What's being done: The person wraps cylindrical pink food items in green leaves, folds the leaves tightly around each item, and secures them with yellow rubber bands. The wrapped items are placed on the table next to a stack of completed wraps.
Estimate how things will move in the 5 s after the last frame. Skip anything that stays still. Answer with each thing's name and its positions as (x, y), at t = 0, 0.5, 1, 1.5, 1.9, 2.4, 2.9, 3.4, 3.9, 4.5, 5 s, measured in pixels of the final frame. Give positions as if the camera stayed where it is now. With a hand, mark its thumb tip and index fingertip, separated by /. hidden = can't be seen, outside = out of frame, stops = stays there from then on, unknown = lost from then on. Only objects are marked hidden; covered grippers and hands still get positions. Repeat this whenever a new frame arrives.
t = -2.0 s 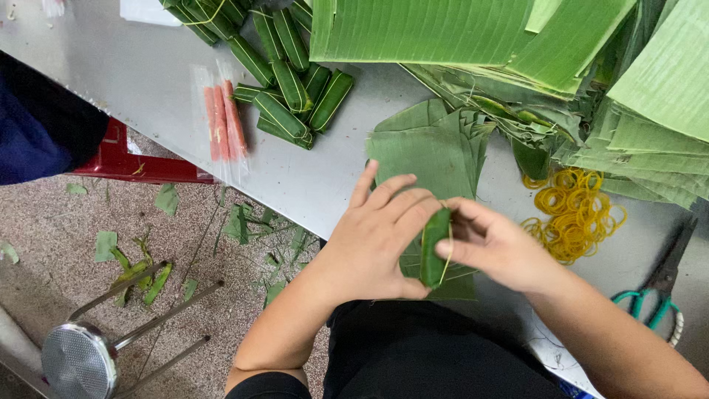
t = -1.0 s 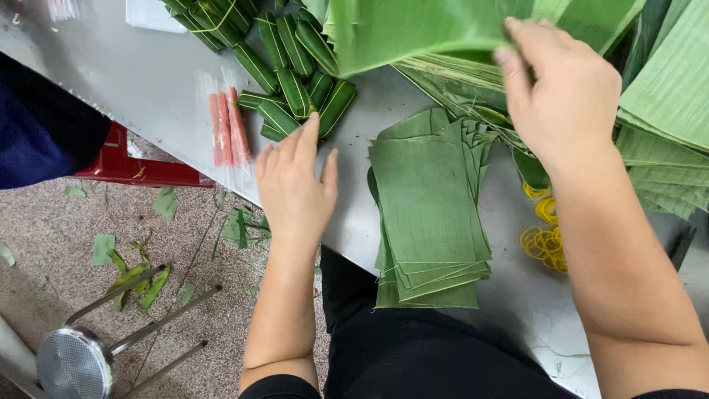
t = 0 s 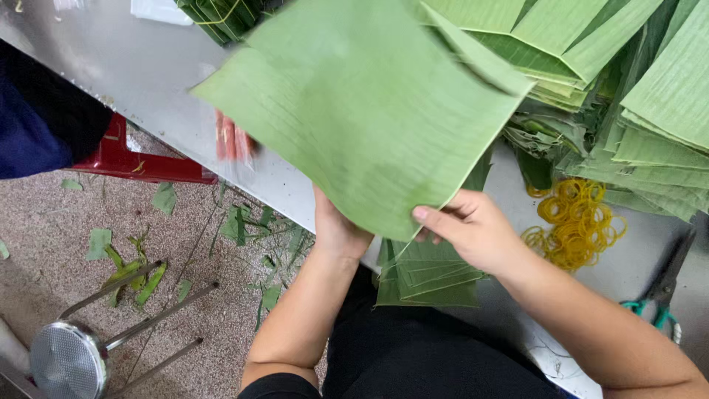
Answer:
large banana leaf piece: (371, 111) (396, 121) (525, 107) (404, 172) (546, 22) (555, 20) stops
light green banana leaf strip: hidden hidden (185, 141) (281, 97) (124, 207) (448, 177) (415, 227) (428, 272) (425, 188) stops
bunch of plastic-wrapped pink sausages: (232, 140) (232, 140) (232, 140) (232, 140) (232, 140) (232, 140) (232, 140) (232, 140) (223, 108) (271, 165) (280, 134)
left hand: (308, 164)/(350, 141) (348, 171)/(361, 162) (230, 158)/(263, 142) (349, 173)/(364, 171) (116, 201)/(124, 184) (422, 225)/(437, 209) (410, 213)/(431, 212) (429, 268)/(426, 260) (249, 122)/(218, 104) (276, 189)/(264, 174) (280, 152)/(267, 150)
right hand: (421, 212)/(409, 211) (466, 169)/(458, 167) (526, 160)/(521, 141) (451, 181)/(447, 181) (539, 41)/(538, 51) (467, 175)/(460, 148) (436, 295)/(416, 268) (438, 239)/(450, 229) (430, 244)/(405, 225) (427, 242)/(406, 224) (424, 246)/(404, 225)

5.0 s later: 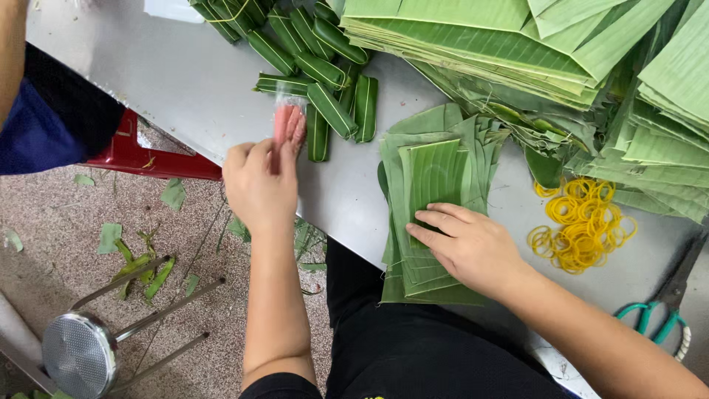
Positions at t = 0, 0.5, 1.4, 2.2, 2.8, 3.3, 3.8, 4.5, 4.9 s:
light green banana leaf strip: (435, 185) (438, 179) (436, 188) (437, 183) (436, 152) (425, 211) (440, 201) hidden hidden
dark green leaf wrapper: (395, 188) (395, 188) (395, 188) (395, 188) (395, 188) (436, 168) (438, 182) (432, 178) (428, 154)
left hand: (287, 149)/(275, 147) (401, 220)/(418, 205) (430, 248)/(420, 222) (425, 208)/(422, 194) (425, 184)/(436, 162) (418, 260)/(433, 246) (432, 214)/(432, 201) (426, 200)/(426, 182) (424, 175)/(421, 141)
right hand: (430, 247)/(410, 226) (445, 239)/(435, 206) (445, 240)/(453, 222) (450, 212)/(448, 194) (461, 182)/(447, 158) (454, 235)/(440, 210) (447, 232)/(444, 209) (442, 209)/(440, 184) (448, 176)/(440, 150)

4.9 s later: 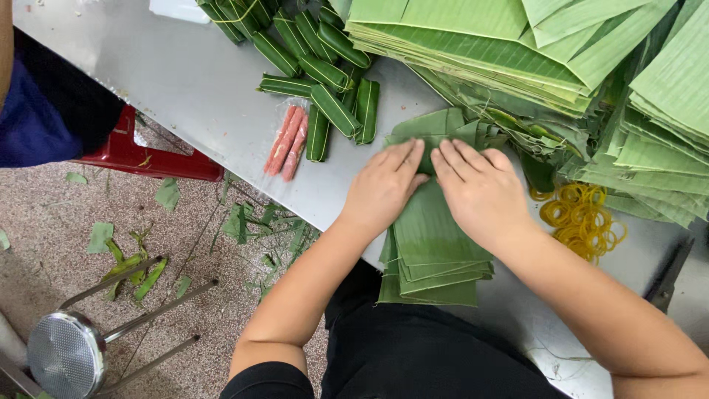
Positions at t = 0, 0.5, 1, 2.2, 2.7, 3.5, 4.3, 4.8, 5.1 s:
dark green leaf wrapper: (429, 155) (429, 197) (440, 237) (440, 241) (460, 271) (458, 260) (457, 270) (435, 223) (390, 196)
yellow rubber band: hidden hidden hidden hidden hidden hidden hidden (432, 229) (410, 254)
left hand: (422, 177)/(420, 143) (433, 213)/(434, 172) (437, 252)/(441, 216) (440, 277)/(434, 212) (444, 296)/(466, 238) (453, 302)/(446, 213) (442, 328)/(469, 225) (436, 270)/(423, 183) (380, 216)/(408, 176)
right hand: (447, 178)/(439, 152) (452, 210)/(451, 160) (448, 282)/(445, 227) (449, 268)/(444, 226) (480, 246)/(469, 235) (567, 210)/(571, 210) (491, 240)/(475, 240) (452, 280)/(452, 271) (449, 333)/(439, 307)

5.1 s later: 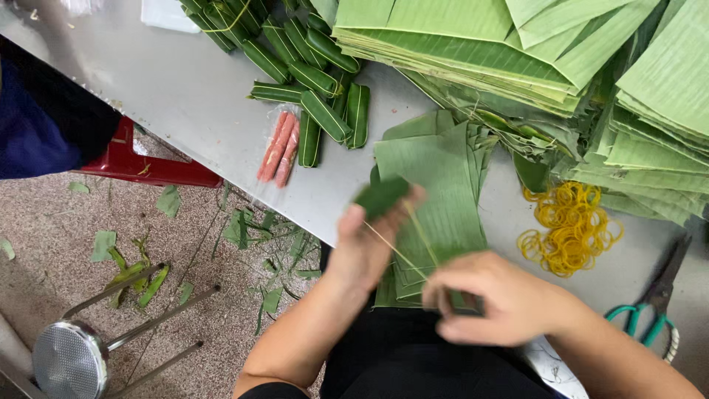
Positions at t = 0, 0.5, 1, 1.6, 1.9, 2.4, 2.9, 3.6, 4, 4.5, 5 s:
large banana leaf piece: (554, 22) (554, 22) (554, 22) (573, 1) (483, 15) (287, 165) (345, 180) (335, 121) (323, 131) (416, 203) (444, 273)
dark green leaf wrapper: (382, 197) (422, 250) (431, 274) (320, 84) (322, 72) (380, 79) stops
yellow rubber band: (404, 255) (451, 247) (448, 278) (420, 195) (406, 156) (380, 79) stops
wide light green banana leaf: hidden hidden hidden (441, 10) (441, 10) (441, 10) (441, 10) (424, 58) (451, 44) (479, 45) (479, 45)
left hand: (372, 217)/(402, 176) (453, 287)/(404, 209) (425, 323)/(440, 225) (341, 142)/(317, 93) (341, 126)/(321, 82) (283, 168)/(305, 162) (329, 189)/(349, 168) (309, 118)/(363, 94) (306, 111)/(309, 93) (400, 222)/(421, 205) (448, 250)/(451, 239)
right hand: (445, 333)/(436, 307) (454, 267)/(420, 241) (460, 235)/(440, 237) (527, 22)/outside (524, 74)/(507, 48) (435, 207)/(409, 191) (336, 281)/(315, 246) (476, 104)/(465, 107) (495, 95)/(471, 67) (447, 153)/(416, 128) (449, 251)/(457, 218)

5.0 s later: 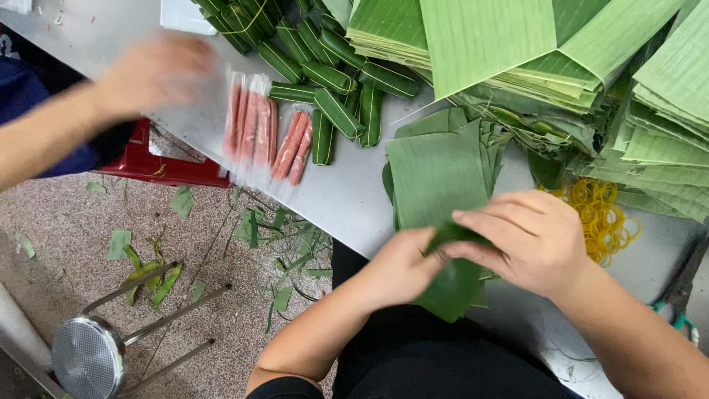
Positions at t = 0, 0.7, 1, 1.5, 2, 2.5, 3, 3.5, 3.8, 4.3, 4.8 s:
large banana leaf piece: (452, 272) (454, 192) (446, 202) (448, 199) (445, 206) (446, 207) (447, 202) (442, 204) (436, 200) (443, 211) (438, 209)
plastic-wrapped pink sausage: (300, 155) (300, 155) (300, 155) (306, 173) (422, 226) (444, 227) (443, 227) hidden hidden hidden hidden
dark green leaf wrapper: (438, 183) (438, 183) (438, 183) (438, 183) (438, 183) (438, 183) (438, 183) (438, 183) (456, 236) (443, 222) (435, 223)
left hand: (457, 249)/(459, 238) (435, 297)/(455, 262) (337, 186)/(331, 180) (308, 181)/(294, 180) (403, 225)/(410, 212) (419, 228)/(405, 236) (439, 238)/(437, 220) (431, 227)/(424, 212) (432, 273)/(432, 252) (434, 234)/(438, 222) (433, 244)/(433, 221)
right hand: (458, 249)/(465, 216) (471, 240)/(454, 215) (433, 253)/(417, 231) (423, 263)/(420, 233) (454, 250)/(438, 232) (466, 231)/(482, 237) (456, 240)/(452, 219) (452, 229)/(454, 209) (456, 227)/(449, 203) (461, 246)/(455, 218) (449, 238)/(448, 211)

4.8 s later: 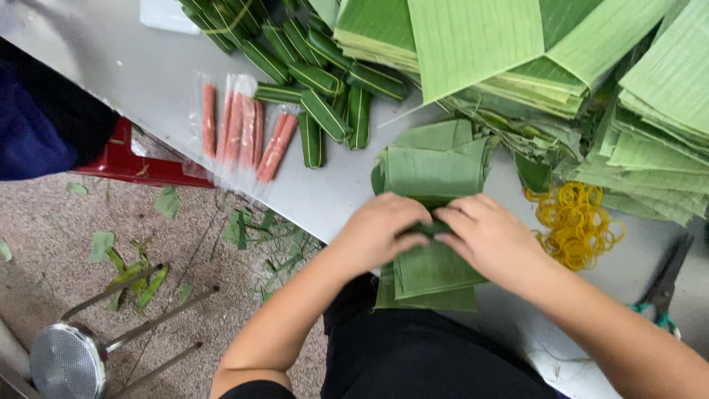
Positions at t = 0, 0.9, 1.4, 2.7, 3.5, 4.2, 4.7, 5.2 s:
dark green leaf wrapper: (430, 227) (427, 169) (439, 238) (447, 280) (458, 272) (459, 279) (464, 292) (447, 257)
left hand: (427, 248)/(427, 225) (422, 192)/(418, 151) (439, 259)/(446, 215) (434, 295)/(461, 243) (444, 303)/(456, 237) (444, 319)/(455, 236) (455, 311)/(463, 249) (453, 297)/(431, 212)
right hand: (443, 241)/(442, 214) (441, 187)/(440, 157) (463, 245)/(451, 188) (439, 296)/(438, 260) (460, 298)/(445, 294) (469, 249)/(456, 232) (469, 264)/(460, 254) (552, 202)/(561, 200)

